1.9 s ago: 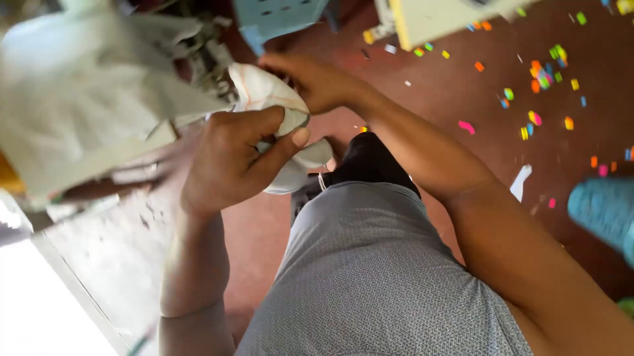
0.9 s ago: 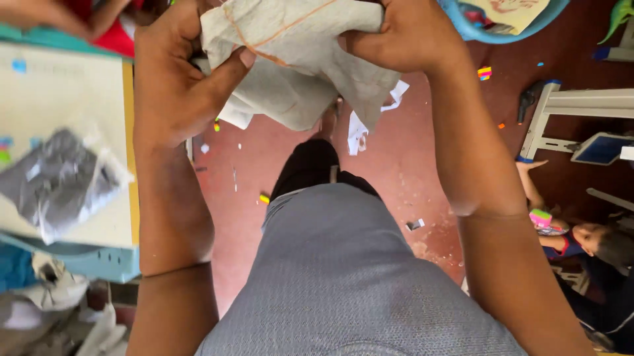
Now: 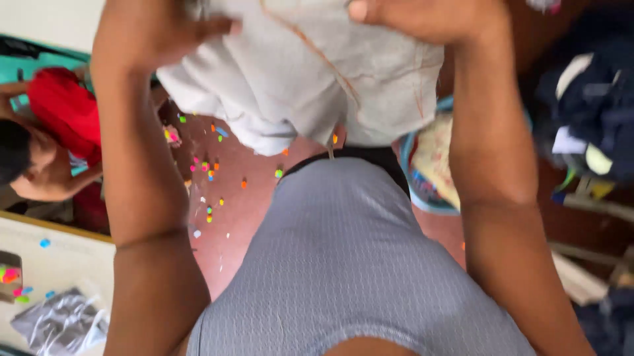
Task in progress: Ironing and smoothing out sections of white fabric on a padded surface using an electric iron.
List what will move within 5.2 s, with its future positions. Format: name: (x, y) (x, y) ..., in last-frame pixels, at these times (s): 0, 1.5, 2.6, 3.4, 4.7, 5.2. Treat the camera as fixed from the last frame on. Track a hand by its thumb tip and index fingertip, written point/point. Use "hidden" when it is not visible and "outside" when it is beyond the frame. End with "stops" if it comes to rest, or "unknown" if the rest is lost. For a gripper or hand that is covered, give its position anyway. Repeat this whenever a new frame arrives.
white fabric garment with orange markings: (307, 69) outside outside outside outside outside
left hand: (226, 31)/(197, 15) outside outside outside outside outside
right hand: (353, 29)/(396, 32) outside outside outside outside outside

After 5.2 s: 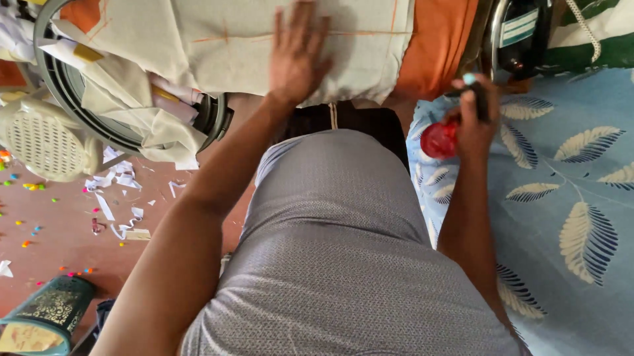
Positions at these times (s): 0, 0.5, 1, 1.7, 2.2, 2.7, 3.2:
white fabric garment with orange markings: (248, 49) (252, 63) stops
red spray bottle with black nozzle: (454, 127) (384, 101) (289, 81) (394, 121) (477, 106) (476, 95) (476, 95)
black and chrome electric iron: (520, 33) (520, 33) (520, 33) (520, 33) (520, 33) (533, 23) (469, 45)
left hand: (332, 57)/(328, 15) (263, 62)/(226, 24) (196, 72)/(158, 46) (233, 55)/(212, 22) (379, 74)/(384, 17) (378, 77)/(390, 6) (377, 74)/(389, 3)
right hand: (467, 93)/(470, 80) (363, 65)/(376, 77) (244, 63)/(267, 66) (389, 75)/(396, 86) (491, 89)/(491, 99) outside (473, 44)/(472, 20)

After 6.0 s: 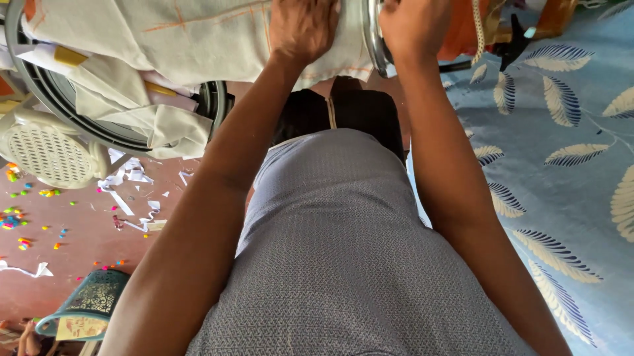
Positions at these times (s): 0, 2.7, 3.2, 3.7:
black and chrome electric iron: (386, 32) hidden (246, 31) (289, 40)

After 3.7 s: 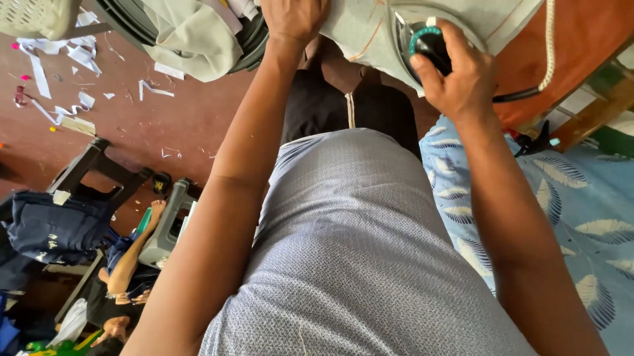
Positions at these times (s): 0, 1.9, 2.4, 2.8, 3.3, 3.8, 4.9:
black and chrome electric iron: (432, 49) (447, 40) (477, 73) (440, 40) (525, 96) (505, 96) (503, 63)
right hand: (416, 56)/(435, 24) (416, 46)/(448, 23) (442, 72)/(460, 57) (406, 40)/(439, 31) (500, 82)/(526, 90) (472, 85)/(485, 73) (469, 61)/(499, 46)

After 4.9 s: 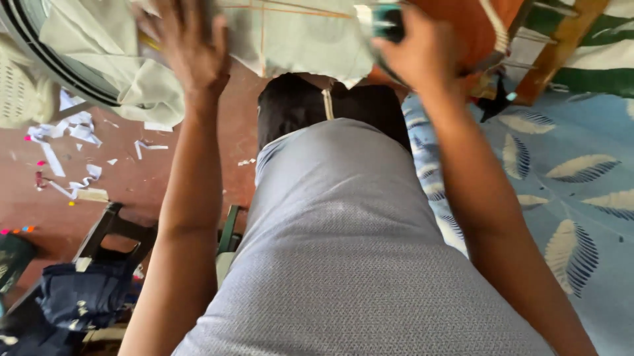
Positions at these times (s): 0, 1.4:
black and chrome electric iron: (396, 30) (547, 49)
left hand: (217, 18)/outside (163, 62)/(173, 58)
right hand: (379, 40)/(401, 17) (450, 82)/(459, 64)

